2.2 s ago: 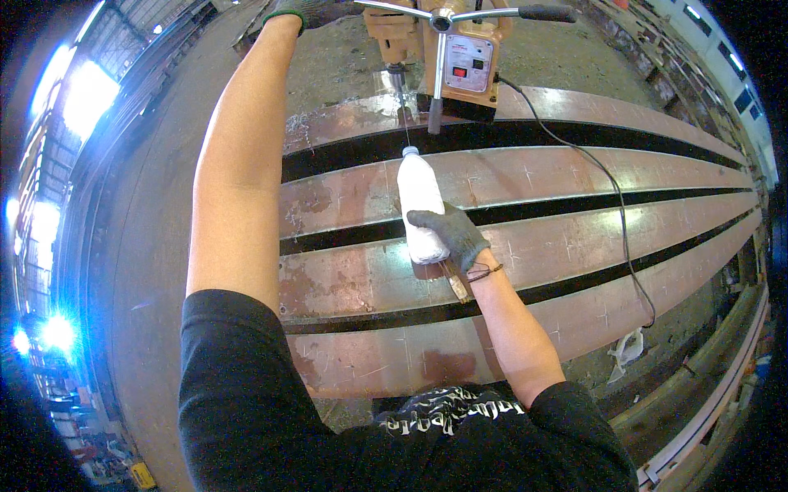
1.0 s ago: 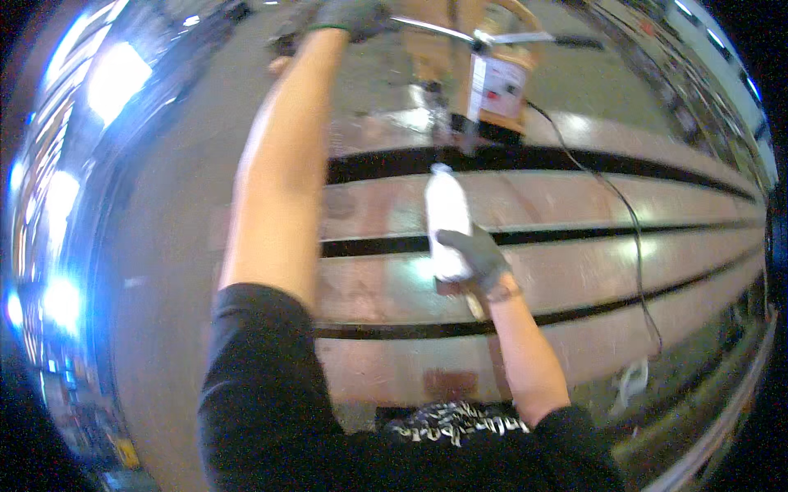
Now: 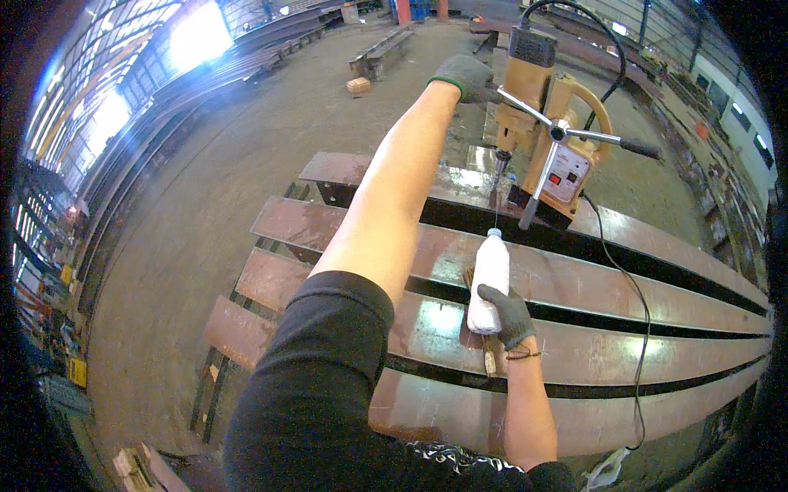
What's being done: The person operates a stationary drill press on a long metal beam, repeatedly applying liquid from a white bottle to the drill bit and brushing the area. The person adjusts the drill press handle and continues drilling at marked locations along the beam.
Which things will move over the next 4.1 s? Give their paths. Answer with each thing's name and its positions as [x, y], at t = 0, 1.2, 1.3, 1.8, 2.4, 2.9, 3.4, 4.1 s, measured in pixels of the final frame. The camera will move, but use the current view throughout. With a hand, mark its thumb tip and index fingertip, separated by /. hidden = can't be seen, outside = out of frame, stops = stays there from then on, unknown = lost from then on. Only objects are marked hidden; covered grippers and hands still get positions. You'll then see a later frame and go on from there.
left hand: [489, 92]/[483, 80] [496, 99]/[475, 89] [496, 100]/[472, 88] [497, 102]/[475, 90] [497, 104]/[479, 90] [496, 104]/[477, 91] [494, 105]/[476, 91] [490, 102]/[471, 92]

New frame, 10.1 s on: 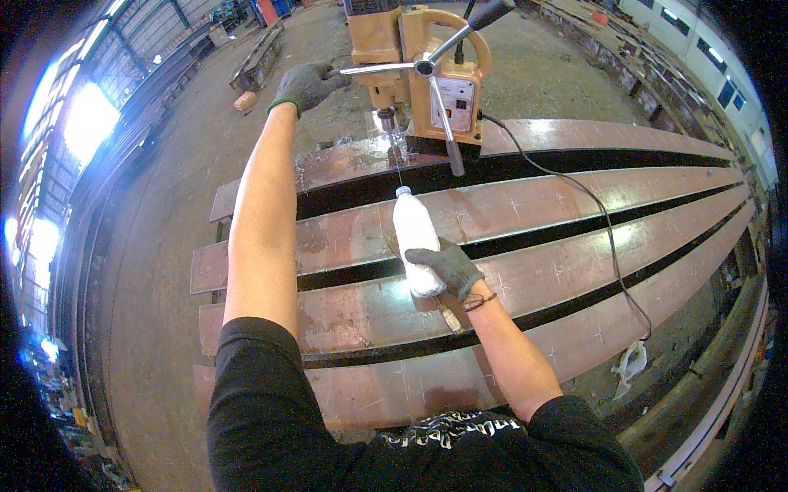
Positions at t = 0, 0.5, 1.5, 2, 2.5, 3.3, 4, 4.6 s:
white plastic bottle with blue cap: [417, 240] [418, 240] [418, 240] [419, 243] [420, 242] [440, 235] [512, 255] [514, 267]
three-spoke drill feed handle: [424, 66] [425, 66] [425, 66] [423, 66] [425, 65] [422, 65] [416, 64] [439, 62]
left hand: [349, 80]/[331, 77] [350, 80]/[330, 79] [350, 82]/[332, 82] [350, 82]/[333, 81] [350, 83]/[334, 79] [349, 83]/[333, 82] [350, 94]/[335, 92] [502, 67]/[491, 56]
right hand: [409, 256]/[416, 248] [409, 256]/[415, 249] [408, 255]/[414, 249] [410, 255]/[415, 254] [410, 254]/[415, 255] [431, 266]/[435, 241] [485, 284]/[513, 244] [501, 293]/[504, 252]

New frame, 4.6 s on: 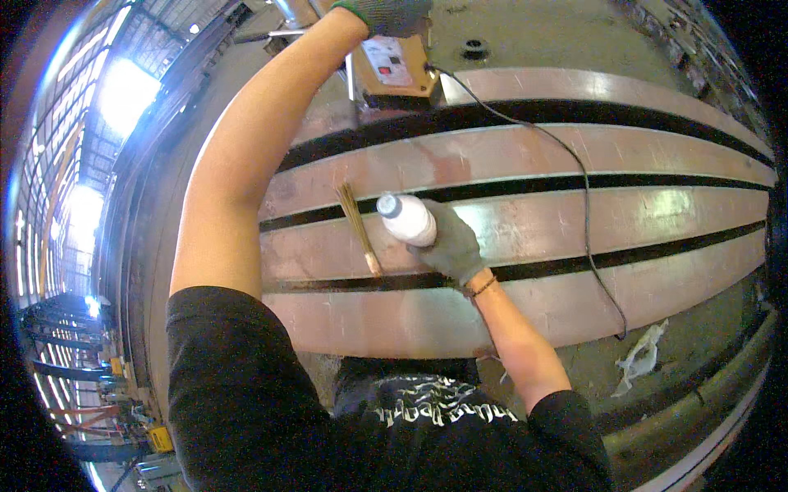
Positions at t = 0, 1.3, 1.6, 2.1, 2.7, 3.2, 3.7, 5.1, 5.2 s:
white plastic bottle with blue cap: [408, 219] [465, 317] stops
small straw hand brush: [358, 229] [358, 229] [358, 229] [358, 229] [358, 229] [358, 229] [356, 235] [347, 144] [339, 160]
three-spoke drill feed handle: [335, 34] [317, 44] [314, 37] [310, 42] [321, 45] [327, 39] [347, 40] [383, 61] [383, 61]
left hand: [404, 21]/[394, 12] [433, 45]/[416, 31] [450, 53]/[427, 44] [451, 50]/[419, 37] outside outside [368, 238]/[354, 244] [339, 155]/[343, 152] [323, 169]/[328, 165]
right hand: [408, 244]/[415, 204] [416, 90]/[436, 71] [398, 82]/[412, 62] [365, 72]/[361, 46] [398, 67]/[406, 57] [415, 63]/[427, 52] [432, 58]/[439, 49] [415, 88]/[429, 85] [414, 86]/[429, 84]

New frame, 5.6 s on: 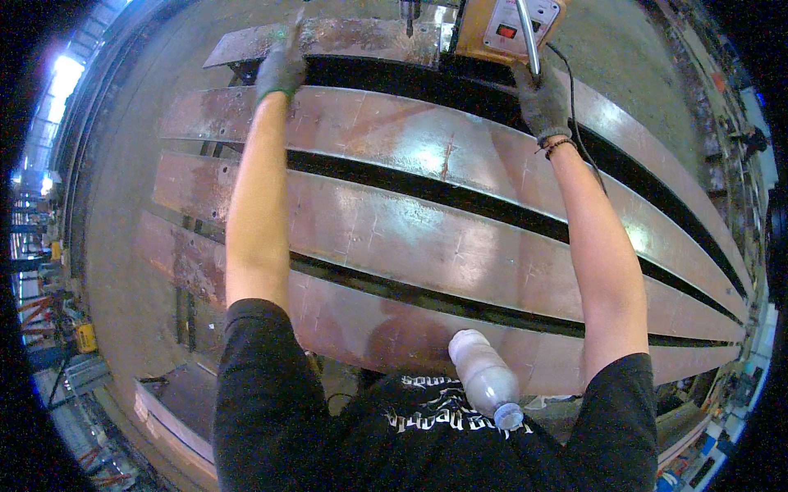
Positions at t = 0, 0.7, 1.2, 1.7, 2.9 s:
small straw hand brush: [295, 31] [351, 54] [357, 82] [378, 72] [434, 154]
three-spoke drill feed handle: [526, 22] [526, 22] [526, 22] [526, 22] outside
left hand: [286, 54]/[283, 52] [339, 80]/[343, 57] [345, 113]/[340, 98] [423, 92]/[418, 75] [428, 154]/[436, 122]
right hand: [513, 62]/[525, 65] [508, 64]/[520, 63] [506, 64]/[519, 57] [505, 62]/[518, 61] [551, 52]/[563, 50]

